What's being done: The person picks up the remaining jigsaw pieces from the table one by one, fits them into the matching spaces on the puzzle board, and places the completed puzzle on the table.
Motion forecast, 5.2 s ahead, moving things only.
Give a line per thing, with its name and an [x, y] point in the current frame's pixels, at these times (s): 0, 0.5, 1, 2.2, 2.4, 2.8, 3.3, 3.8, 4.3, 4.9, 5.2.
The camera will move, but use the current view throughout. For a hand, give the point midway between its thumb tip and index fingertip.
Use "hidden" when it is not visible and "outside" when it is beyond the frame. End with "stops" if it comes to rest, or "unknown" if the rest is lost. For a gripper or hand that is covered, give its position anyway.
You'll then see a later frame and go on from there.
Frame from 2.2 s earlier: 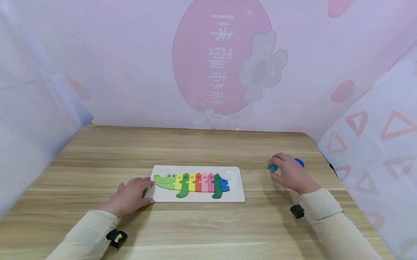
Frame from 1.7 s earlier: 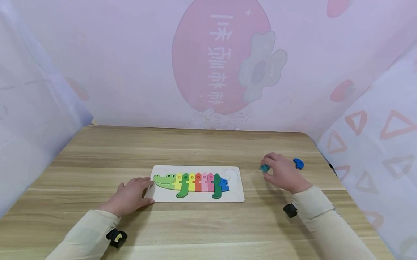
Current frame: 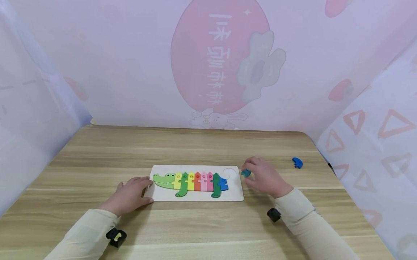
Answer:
teal jigsaw piece: [246, 173] [240, 176] [237, 177] [233, 181] stops
right hand: [235, 175] [231, 177] [228, 179] [223, 182] [222, 182] stops

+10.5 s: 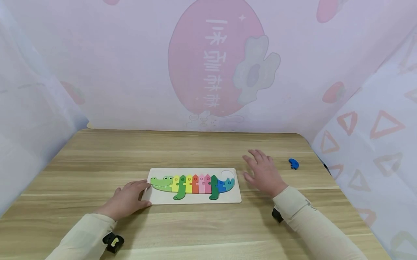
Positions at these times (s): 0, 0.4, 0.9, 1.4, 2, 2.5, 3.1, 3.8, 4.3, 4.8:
right hand: [235, 164] [240, 162] [245, 160] [251, 159] [258, 158] [263, 157] [268, 157] [273, 159] [276, 160] [280, 161]

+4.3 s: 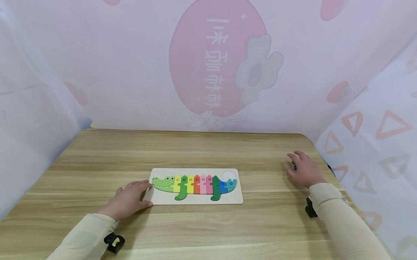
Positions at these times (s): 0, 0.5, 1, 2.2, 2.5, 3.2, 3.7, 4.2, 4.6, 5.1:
right hand: [279, 161] [283, 162] [285, 162] [286, 164] [286, 164] [286, 166] [287, 167] [286, 167] [285, 165] [284, 164]

